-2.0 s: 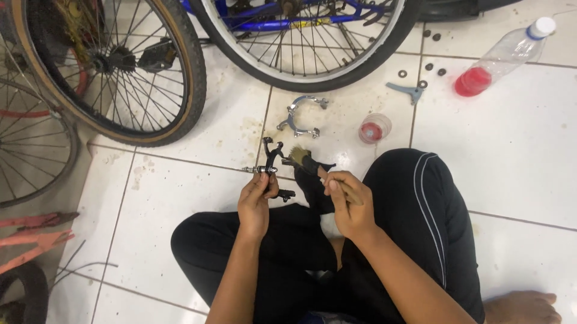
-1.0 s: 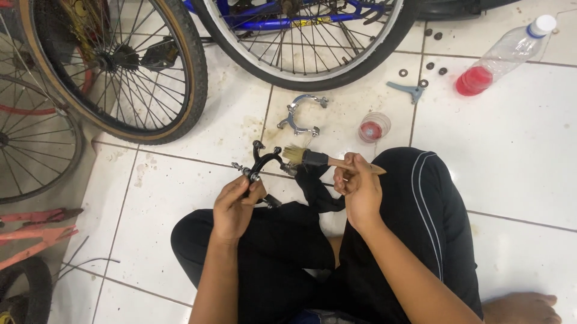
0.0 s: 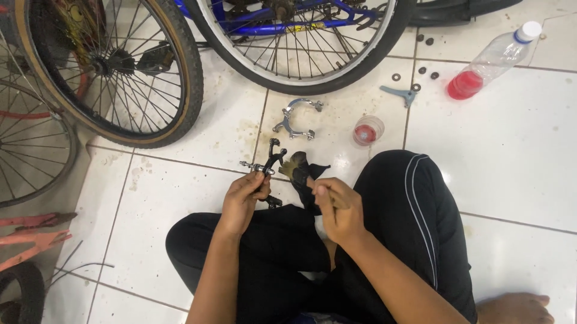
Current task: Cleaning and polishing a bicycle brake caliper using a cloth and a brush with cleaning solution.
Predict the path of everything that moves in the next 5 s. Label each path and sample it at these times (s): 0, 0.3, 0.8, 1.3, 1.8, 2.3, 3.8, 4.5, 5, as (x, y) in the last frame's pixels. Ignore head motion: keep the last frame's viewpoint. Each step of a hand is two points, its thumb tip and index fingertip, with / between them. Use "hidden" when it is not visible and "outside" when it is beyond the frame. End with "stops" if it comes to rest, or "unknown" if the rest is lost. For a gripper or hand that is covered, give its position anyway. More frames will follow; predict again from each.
black brake caliper: (270, 168) (273, 166) (272, 165) (268, 165) (271, 166) (266, 170) (256, 169) (251, 170) (257, 171)
wooden-handled paintbrush: (312, 183) (293, 191) (292, 191) (299, 188) (302, 187) (300, 189) (293, 194) (287, 199) (302, 183)
left hand: (259, 168)/(268, 184) (266, 165)/(276, 180) (262, 164)/(274, 175) (261, 164)/(271, 176) (264, 168)/(272, 182) (261, 172)/(270, 184) (254, 166)/(264, 175) (248, 166)/(256, 176) (252, 170)/(259, 180)
right hand: (318, 185)/(310, 192) (292, 202)/(290, 199) (288, 202)/(288, 199) (298, 196)/(294, 191) (303, 189)/(297, 191) (307, 186)/(299, 201) (297, 193)/(293, 198) (285, 198)/(286, 202) (305, 184)/(299, 188)

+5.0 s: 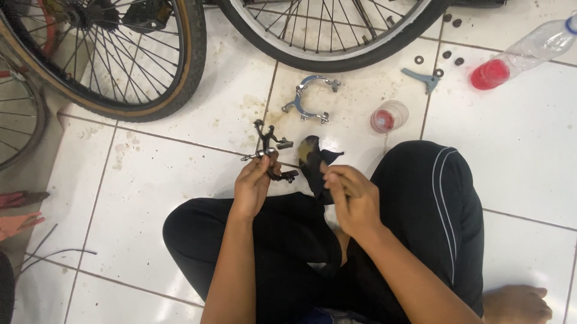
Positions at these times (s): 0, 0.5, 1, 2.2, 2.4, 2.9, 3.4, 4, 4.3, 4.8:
black brake caliper: (269, 152) (285, 157) (287, 160) (296, 148) (298, 148) (296, 149) (298, 146) (295, 144) (294, 140) (284, 138)
wooden-handled paintbrush: (325, 169) (317, 178) (322, 167) (334, 149) (336, 147) (336, 157) (333, 162) (334, 154) (330, 164) (328, 167)
left hand: (263, 151)/(271, 162) (281, 160)/(282, 174) (290, 167)/(290, 176) (296, 161)/(294, 158) (292, 164)/(296, 157) (288, 163)/(295, 155) (287, 161)/(293, 154) (295, 158)/(289, 154) (295, 155)/(289, 153) (293, 151)/(285, 151)
right hand: (329, 171)/(320, 174) (325, 186)/(315, 189) (319, 181)/(317, 179) (337, 162)/(326, 162) (340, 151)/(331, 156) (336, 168)/(329, 166) (331, 172)/(328, 171) (328, 170)/(325, 163) (326, 176)/(322, 171) (323, 183)/(321, 179)

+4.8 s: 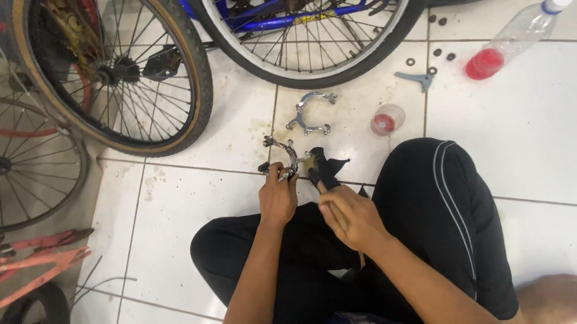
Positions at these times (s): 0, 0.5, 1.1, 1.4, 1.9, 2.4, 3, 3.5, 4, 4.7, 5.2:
black brake caliper: (287, 163) (289, 162) (269, 161) (269, 163) (279, 166) (287, 169) (287, 170) (267, 181) (271, 180) (279, 177) (282, 171)
wooden-handled paintbrush: (322, 187) (320, 183) (318, 186) (313, 191) (327, 183) (322, 186) (320, 183) (317, 185) (309, 190) (306, 184) (316, 180)
left hand: (296, 174)/(289, 175) (297, 174)/(290, 174) (270, 164)/(277, 173) (266, 163)/(276, 172) (278, 167)/(284, 177) (291, 175)/(295, 181) (272, 161)/(294, 172) (250, 171)/(279, 177) (248, 175)/(261, 194) (271, 183)/(273, 180) (272, 179)/(278, 174)
right hand: (318, 203)/(318, 199) (316, 201)/(314, 195) (326, 185)/(314, 198) (315, 194)/(311, 197) (334, 184)/(326, 195) (327, 185)/(320, 194) (323, 182)/(318, 191) (318, 184)/(313, 195) (311, 189)/(306, 195) (312, 183)/(305, 196) (327, 175)/(316, 188)

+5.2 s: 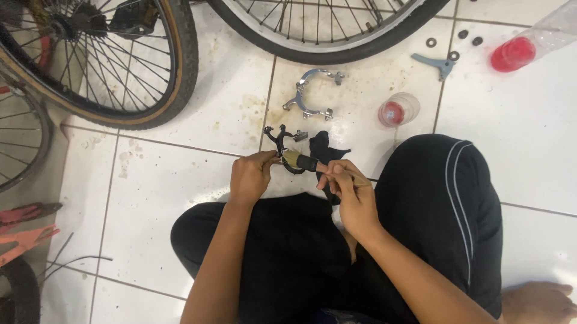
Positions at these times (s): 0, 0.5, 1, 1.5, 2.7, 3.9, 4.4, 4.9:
black brake caliper: (282, 150) (289, 148) (290, 150) (286, 144) (274, 142) (284, 126) (276, 140) (275, 137)
wooden-handled paintbrush: (323, 168) (336, 170) (345, 169) (342, 163) (439, 110) (433, 99) (426, 104) (426, 104)
black cloth: (327, 157) (327, 157) (327, 157) (327, 157) (327, 157) (327, 157) (326, 156) (320, 145)
left hand: (270, 159)/(277, 153) (280, 161)/(283, 152) (280, 161)/(284, 152) (280, 154)/(282, 146) (274, 158)/(271, 152) (283, 144)/(285, 137) (274, 155)/(273, 148) (270, 146)/(275, 142)
right hand: (336, 164)/(322, 177) (354, 169)/(341, 183) (359, 167)/(346, 181) (355, 171)/(344, 182) (449, 101)/(445, 116) (443, 90)/(459, 86) (329, 190)/(335, 167) (323, 170)/(310, 143)

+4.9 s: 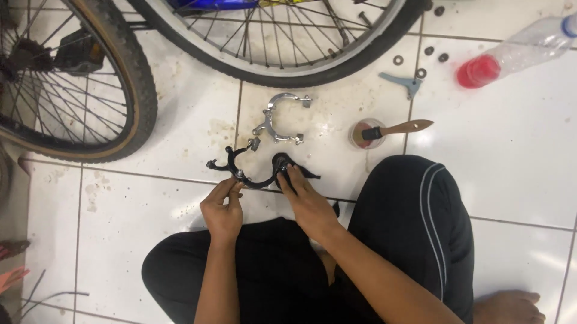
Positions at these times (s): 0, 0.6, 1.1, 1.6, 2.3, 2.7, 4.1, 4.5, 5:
black brake caliper: (242, 171) (246, 173) (247, 170) (254, 174) (255, 170) (248, 181) (258, 172) (262, 164) (263, 166)
black cloth: (290, 173) (287, 194) (268, 206) (275, 169) (271, 187) (267, 183) (261, 183) (262, 177) (267, 177)
left hand: (237, 181)/(242, 177) (238, 184)/(243, 178) (241, 181)/(245, 176) (247, 184)/(249, 179) (248, 188)/(251, 179) (275, 219)/(258, 202) (253, 195)/(227, 172) (257, 182)/(241, 185) (264, 189)/(255, 170)
right hand: (295, 198)/(280, 172) (296, 213)/(285, 191) (286, 216)/(272, 206) (281, 200)/(274, 168) (282, 195)/(273, 171) (276, 197)/(283, 156) (267, 195)/(279, 172) (266, 187)/(281, 170) (273, 184)/(281, 170)

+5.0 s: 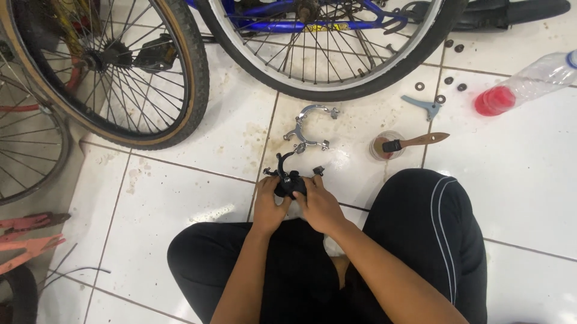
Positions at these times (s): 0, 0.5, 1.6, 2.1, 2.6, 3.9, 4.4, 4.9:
black cloth: (291, 185) (297, 188) (284, 192) (277, 188) (282, 190) (260, 173) (265, 176) (276, 184)
left hand: (288, 194)/(281, 177) (285, 191)/(279, 185) (264, 191)/(263, 190) (278, 180)/(263, 168) (275, 181)/(256, 163) (275, 190)/(272, 178) (279, 180)/(265, 170) (269, 171)/(258, 161)
right hand: (297, 190)/(304, 180) (301, 195)/(314, 194) (295, 195)/(301, 190) (288, 195)/(297, 193) (290, 194)/(298, 191) (286, 188)/(286, 186) (290, 191)/(293, 179) (294, 184)/(318, 181)

